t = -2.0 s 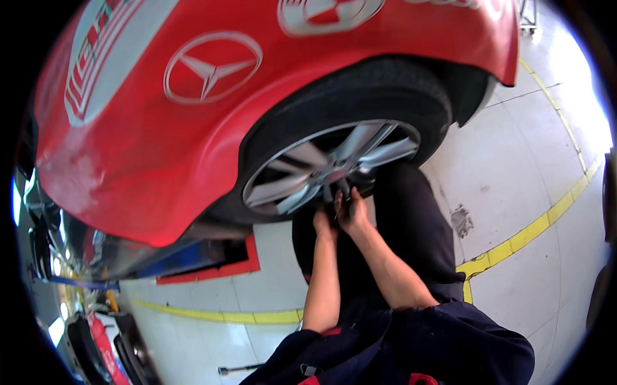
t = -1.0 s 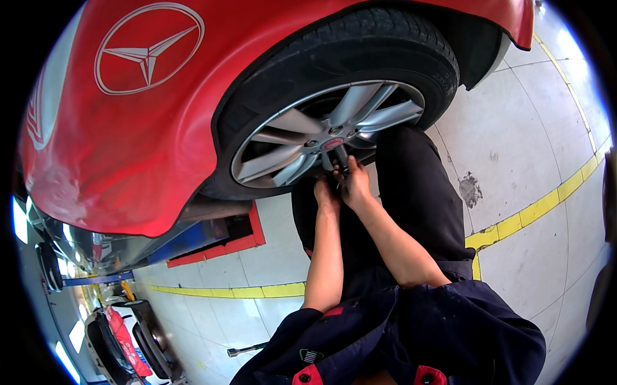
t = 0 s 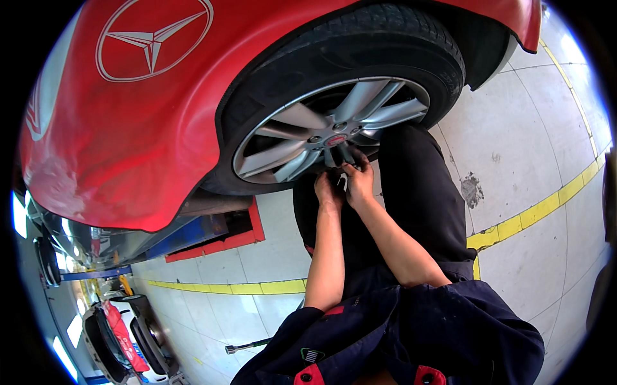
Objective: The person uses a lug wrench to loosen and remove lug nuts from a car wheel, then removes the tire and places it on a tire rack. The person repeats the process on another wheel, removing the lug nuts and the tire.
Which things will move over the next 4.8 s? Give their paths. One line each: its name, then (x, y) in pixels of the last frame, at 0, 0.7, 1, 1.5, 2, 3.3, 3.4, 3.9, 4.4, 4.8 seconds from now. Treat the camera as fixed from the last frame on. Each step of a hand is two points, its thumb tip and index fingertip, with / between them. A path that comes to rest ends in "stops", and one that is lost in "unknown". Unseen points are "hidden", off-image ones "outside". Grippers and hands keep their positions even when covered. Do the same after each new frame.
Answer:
dark metal lug nut socket: (346, 155) (341, 158) (354, 148) (356, 149) (357, 157) (366, 138) (367, 141) (370, 137) (366, 141) (365, 140)
left hand: (326, 171)/(333, 164) (326, 174)/(330, 168) (333, 166)/(336, 162) (333, 166)/(335, 161) (344, 150)/(344, 147) (319, 292)/(325, 292) (330, 296)/(330, 296) (345, 317)/(345, 321) (346, 316)/(340, 317) (350, 309)/(344, 309)
right hand: (350, 154)/(349, 151) (348, 155)/(344, 150) (363, 146)/(350, 145) (359, 149)/(356, 144) (357, 164)/(355, 158) (376, 125)/(374, 133) (365, 126)/(363, 130) (362, 140)/(371, 127) (379, 135)/(369, 132) (379, 135)/(363, 135)

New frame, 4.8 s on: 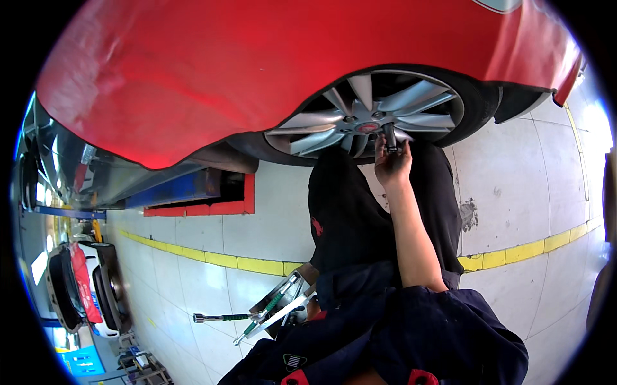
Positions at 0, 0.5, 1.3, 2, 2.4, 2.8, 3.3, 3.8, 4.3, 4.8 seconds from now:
left hand: (323, 303)/(317, 302) (319, 302)/(313, 298) (377, 129)/(384, 135) (389, 129)/(391, 134) (385, 128)/(389, 135) (385, 131)/(388, 136) (386, 131)/(389, 136) (385, 130)/(391, 136) (386, 135)/(387, 136) (391, 135)/(391, 136)
right hand: (405, 137)/(389, 133) (402, 139)/(394, 135) (399, 139)/(390, 135) (391, 146)/(395, 142) (396, 146)/(392, 144) (398, 147)/(390, 145) (397, 145)/(396, 143) (404, 145)/(400, 141) (405, 150)/(391, 145) (399, 150)/(392, 147)

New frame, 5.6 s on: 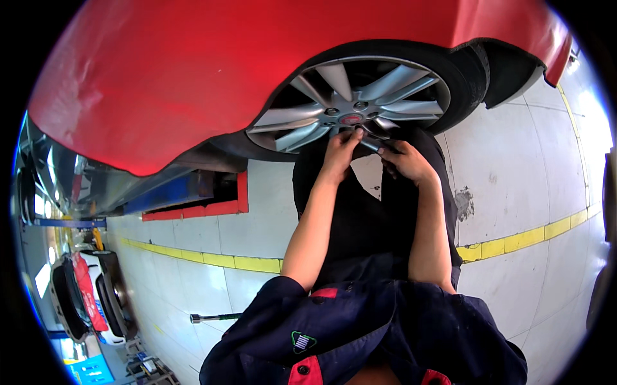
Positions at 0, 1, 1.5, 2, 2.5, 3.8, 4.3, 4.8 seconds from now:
dark metal lug nut socket: (373, 144) (352, 138) (343, 136) (340, 135) (333, 137) (337, 133) (339, 136) (344, 137)
left hand: (359, 133)/(361, 133) (312, 303)/(307, 303) (315, 299)/(310, 297) (293, 245)/(297, 238) (336, 127)/(335, 130) (323, 124)/(317, 130) (308, 120)/(306, 114) (302, 129)/(300, 122)
right hand: (380, 152)/(382, 155) (350, 131)/(343, 129) (343, 135)/(335, 130) (343, 136)/(340, 132) (341, 138)/(336, 133) (351, 136)/(336, 134) (348, 134)/(339, 131) (353, 138)/(343, 136)

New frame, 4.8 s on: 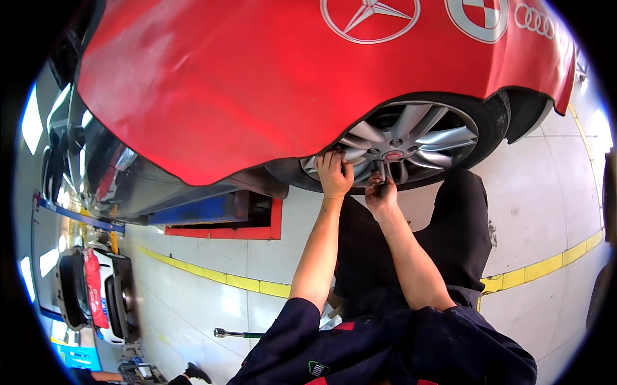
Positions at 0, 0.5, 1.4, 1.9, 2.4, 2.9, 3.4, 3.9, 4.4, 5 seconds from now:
dark metal lug nut socket: (380, 172) (386, 170) (397, 173) (397, 175) (397, 175) (399, 181) (385, 188) (381, 173) (382, 167) (388, 170)
left hand: (344, 162)/(343, 156) (343, 179)/(344, 163) (389, 167)/(391, 169) (401, 166)/(400, 168) (402, 168)/(400, 169) (400, 166)/(399, 169) (362, 179)/(364, 181) (327, 325)/(329, 327) (326, 336)/(331, 338) (327, 298)/(331, 297)
right hand: (387, 174)/(379, 171) (394, 172)/(385, 171) (395, 176)/(404, 169) (402, 179)/(404, 177) (415, 178)/(407, 175) (411, 182)/(403, 181) (404, 183)/(398, 188) (387, 173)/(380, 177) (390, 164)/(382, 164) (389, 162)/(383, 161)

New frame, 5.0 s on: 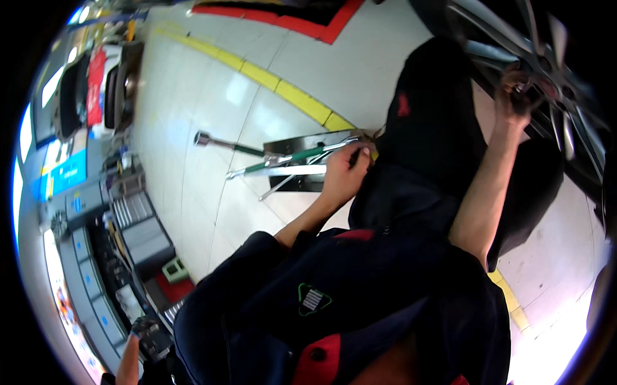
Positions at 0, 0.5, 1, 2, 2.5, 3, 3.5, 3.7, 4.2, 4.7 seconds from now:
dark metal lug nut socket: (522, 87) (503, 68) (508, 75) (507, 77) (506, 74) (506, 72) (507, 73) (505, 76) (503, 73) (507, 76)
left hand: (366, 152)/(370, 152) (503, 67)/(499, 71) (520, 76)/(513, 70) (517, 70)/(510, 76) (514, 59)/(507, 73) (513, 58)/(503, 72) (515, 66)/(508, 75) (518, 62)/(509, 70) (511, 61)/(504, 64) (517, 68)/(507, 74)
right hand: (528, 83)/(524, 75) (512, 80)/(510, 73) (513, 89)/(507, 80) (508, 91)/(503, 75) (512, 87)/(503, 76) (511, 89)/(502, 74) (512, 86)/(507, 78) (512, 86)/(510, 78) (513, 87)/(502, 73) (511, 87)/(504, 76)

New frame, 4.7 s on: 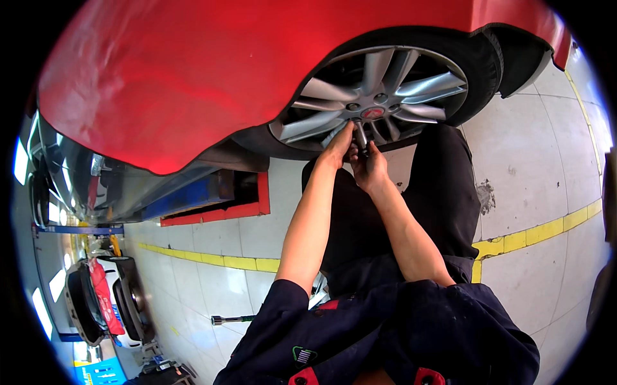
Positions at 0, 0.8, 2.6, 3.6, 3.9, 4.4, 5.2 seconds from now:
dark metal lug nut socket: (361, 136) (354, 155) (362, 116) (355, 115) stops
left hand: (360, 122)/(359, 134) (335, 149)/(340, 152) (326, 313)/(329, 316) (330, 308)/(331, 306) (330, 297)/(328, 298) (359, 126)/(346, 126) (345, 119)/(360, 119)
right hand: (370, 138)/(360, 138) (361, 152)/(365, 148) (378, 116)/(366, 117) (366, 114)/(355, 117) (359, 116)/(355, 119) (371, 121)/(360, 121) (386, 150)/(380, 151)

